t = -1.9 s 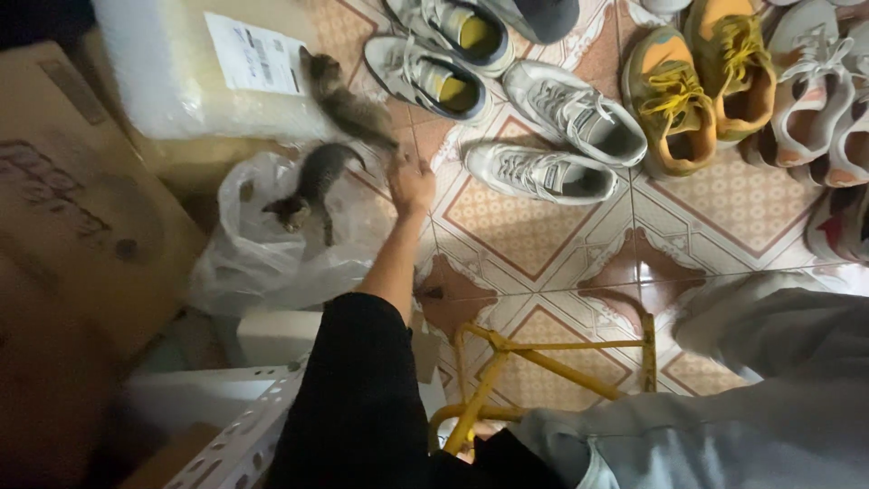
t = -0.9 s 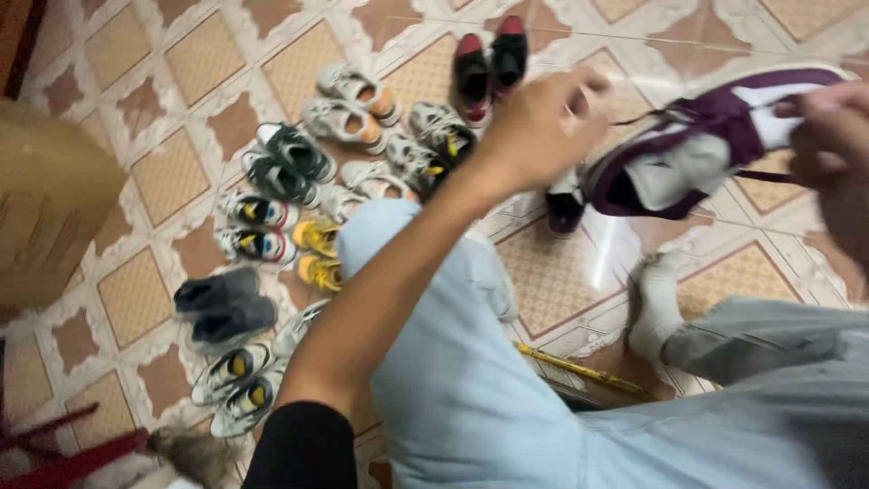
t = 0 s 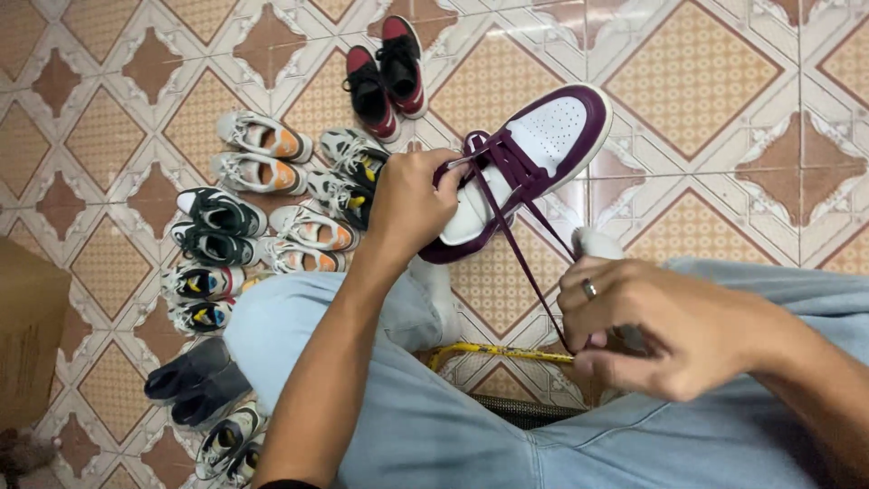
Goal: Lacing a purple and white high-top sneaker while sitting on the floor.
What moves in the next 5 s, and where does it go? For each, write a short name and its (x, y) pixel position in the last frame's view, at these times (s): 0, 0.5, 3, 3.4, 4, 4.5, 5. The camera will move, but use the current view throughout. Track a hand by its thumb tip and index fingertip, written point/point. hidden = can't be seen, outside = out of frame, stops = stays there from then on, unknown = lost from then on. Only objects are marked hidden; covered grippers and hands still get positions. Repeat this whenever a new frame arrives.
purple and white sneaker: (519, 166) (514, 186) hidden (508, 177) (528, 159) (517, 116) (528, 126)
purple shoelace: (516, 183) (510, 195) hidden hidden (536, 136) (514, 98) (530, 102)
left hand: (459, 169)/(468, 160) (474, 197)/(475, 183) unknown
right hand: (568, 365)/(614, 369) (534, 243)/(525, 286) unknown

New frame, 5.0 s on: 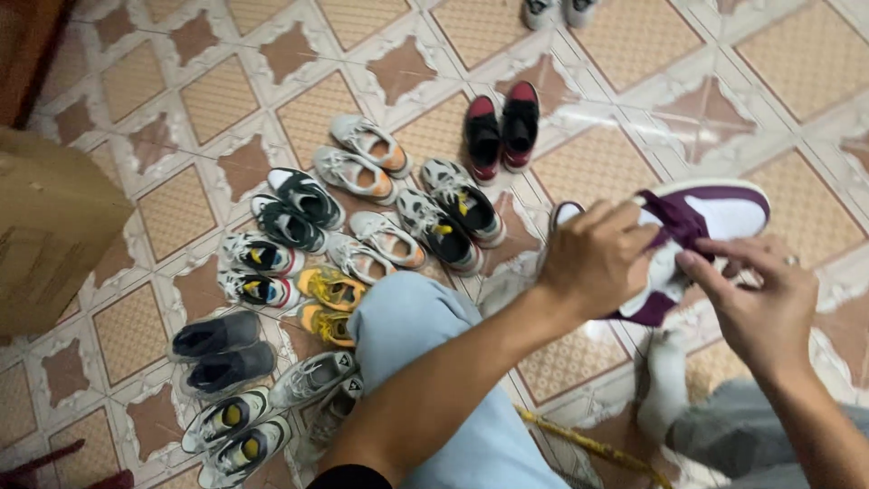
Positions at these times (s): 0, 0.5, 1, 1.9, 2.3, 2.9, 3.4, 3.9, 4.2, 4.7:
purple and white sneaker: (679, 242) (672, 263) (668, 267) (654, 265) (657, 272) (659, 276) stops
purple shoelace: (676, 220) (679, 243) (672, 252) (661, 251) (663, 259) stops
left hand: (639, 252)/(647, 242) (637, 268)/(641, 267) (629, 275)/(634, 273) (621, 265)/(622, 270) (619, 269)/(629, 269) stops
right hand: (684, 257)/(697, 239) (685, 272)/(694, 265) (681, 278)/(685, 276) (659, 301)/(666, 304) (657, 304)/(671, 311) (655, 308)/(669, 310) (654, 307)/(670, 314) stops

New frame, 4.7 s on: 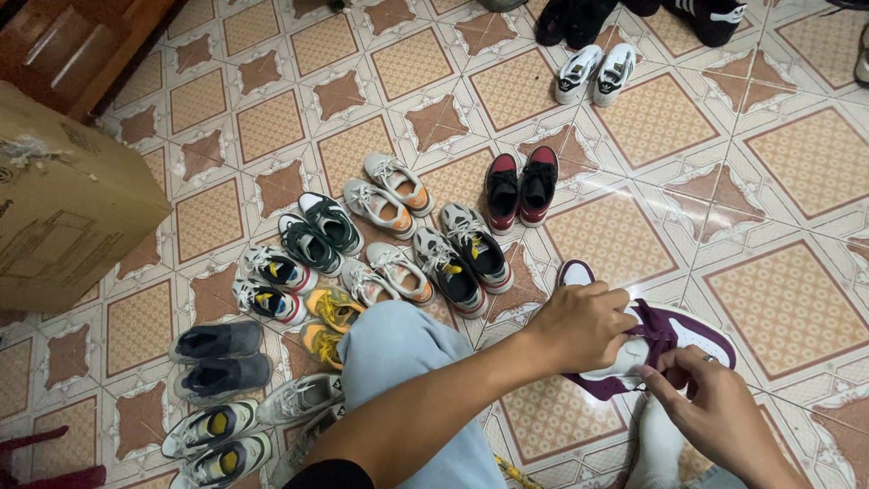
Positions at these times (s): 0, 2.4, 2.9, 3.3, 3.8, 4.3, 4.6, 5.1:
purple and white sneaker: (649, 345) hidden hidden (632, 313) (674, 318) (674, 320) (675, 294) (675, 294)
purple shoelace: (656, 331) hidden hidden hidden (699, 313) (694, 314) (678, 288) (675, 292)

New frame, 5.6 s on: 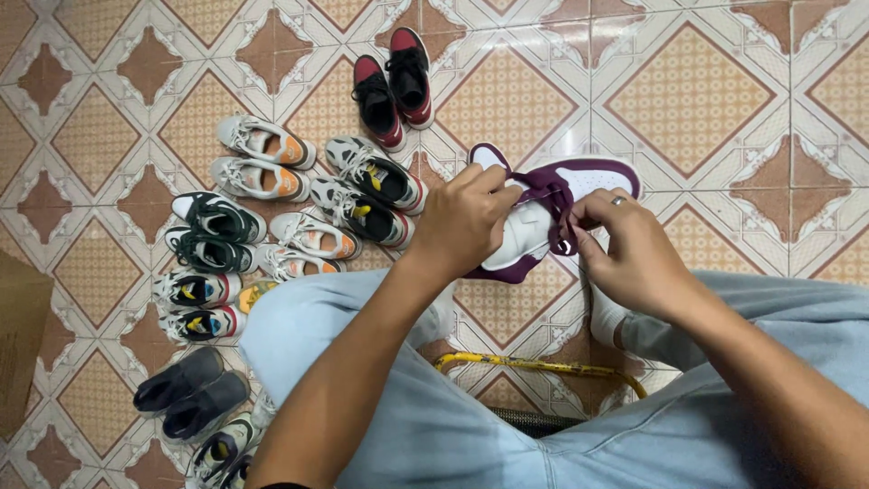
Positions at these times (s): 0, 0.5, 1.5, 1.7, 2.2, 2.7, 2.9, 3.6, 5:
purple and white sneaker: (550, 211) (560, 237) (558, 249) (547, 252) (532, 237) (548, 254) (581, 279) (524, 245) (494, 230)
purple shoelace: (559, 211) (589, 195) (599, 208) (583, 235) (570, 234) (560, 248) (586, 269) (580, 234) (531, 253)
left hand: (503, 200)/(516, 199) (512, 223)/(527, 226) (507, 234)/(516, 240) (500, 238)/(510, 244) (479, 222)/(495, 223) (505, 245)/(524, 218) (564, 255)/(577, 242) (556, 236)/(558, 227) (533, 233)/(536, 236)
right hand: (569, 233)/(572, 231) (601, 190)/(597, 198) (667, 155)/(671, 146) (652, 175)/(651, 145) (619, 229)/(613, 202) (584, 257)/(573, 215) (594, 250)/(581, 210) (620, 228)/(620, 205) (516, 254)/(532, 241)

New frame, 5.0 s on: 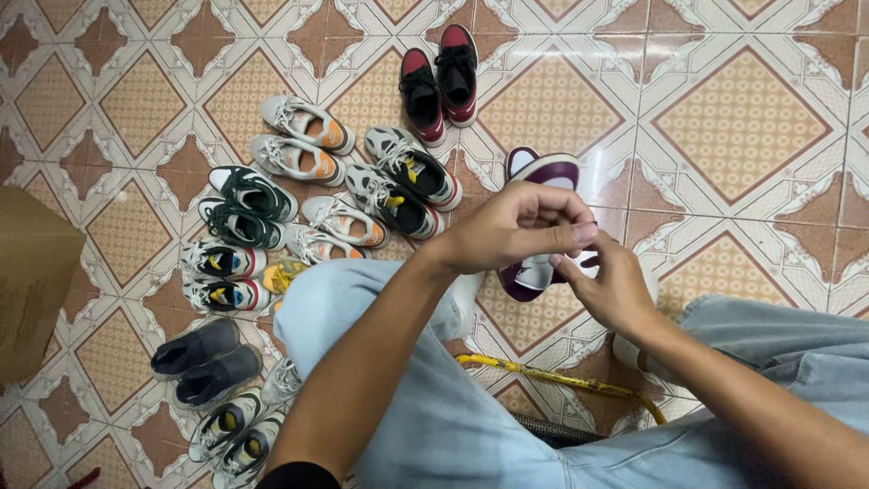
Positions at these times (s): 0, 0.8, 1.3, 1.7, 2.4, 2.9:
purple and white sneaker: (540, 231) (541, 262) (540, 310) (603, 252) (612, 257) (581, 241)
purple shoelace: (577, 258) (544, 235) (550, 251) (593, 231) (690, 194) (619, 199)
left hand: (594, 234)/(593, 238) (569, 173)/(560, 180) (578, 211)/(576, 192) (572, 256)/(580, 214) (551, 256)/(592, 254) (532, 245)/(571, 241)
right hand: (554, 259)/(572, 249) (549, 275)/(552, 281) (551, 290)/(552, 291) (601, 236)/(603, 243) (782, 125)/(772, 152) (693, 161)/(694, 194)

